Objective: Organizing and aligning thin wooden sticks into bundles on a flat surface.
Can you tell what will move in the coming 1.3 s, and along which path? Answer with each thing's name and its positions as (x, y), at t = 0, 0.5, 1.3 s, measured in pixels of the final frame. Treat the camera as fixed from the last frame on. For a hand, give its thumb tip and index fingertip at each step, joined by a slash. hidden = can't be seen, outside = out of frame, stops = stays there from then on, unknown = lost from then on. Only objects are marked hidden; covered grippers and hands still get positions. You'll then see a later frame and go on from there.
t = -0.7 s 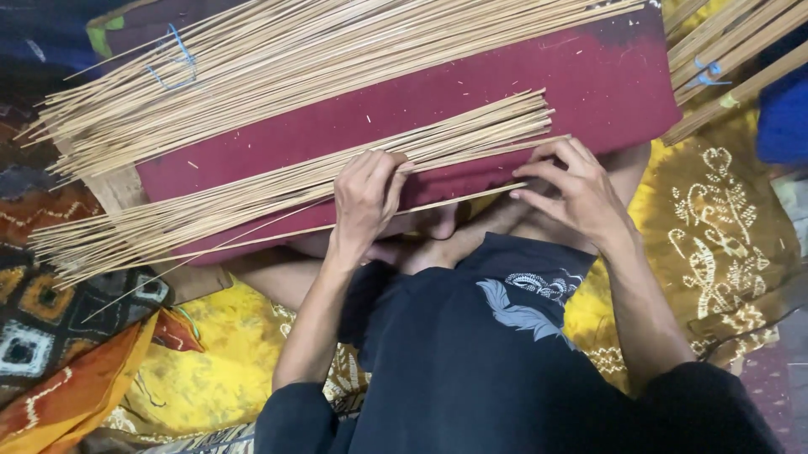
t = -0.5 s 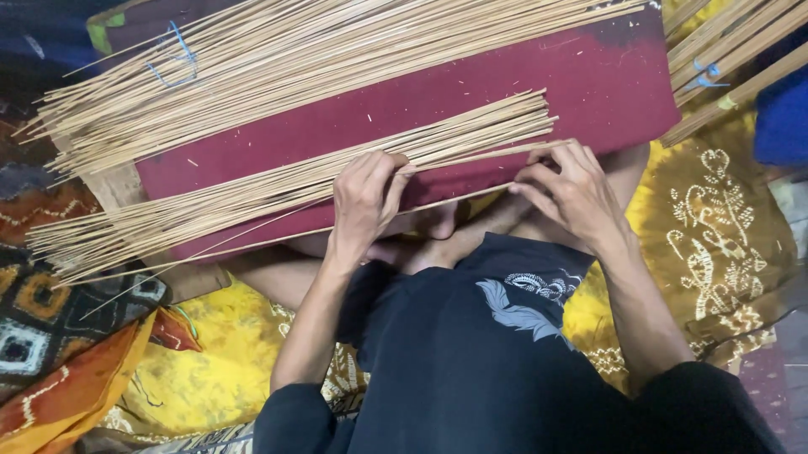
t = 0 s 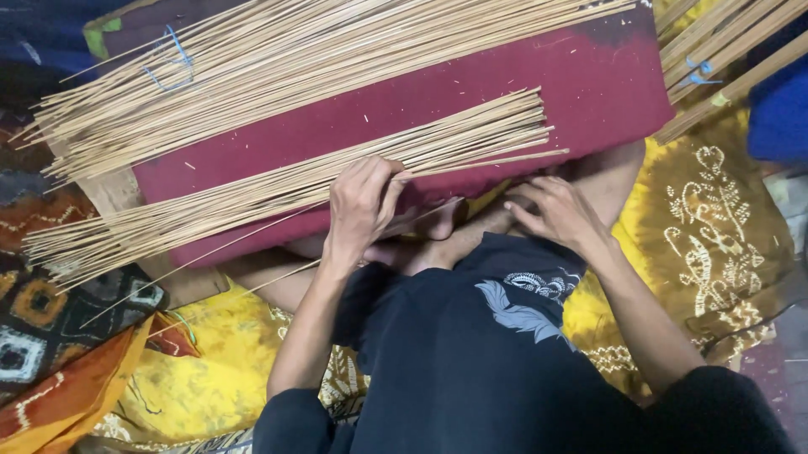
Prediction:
small bunch of thin wooden sticks: (369, 180) (363, 208) (375, 251)
single thin wooden stick: (316, 262) (350, 242) hidden
left hand: (409, 173)/(404, 173) (407, 199)/(399, 199) (409, 248)/(394, 244)
right hand: (513, 204)/(514, 194) (493, 200)/(504, 196) (507, 253)/(506, 247)

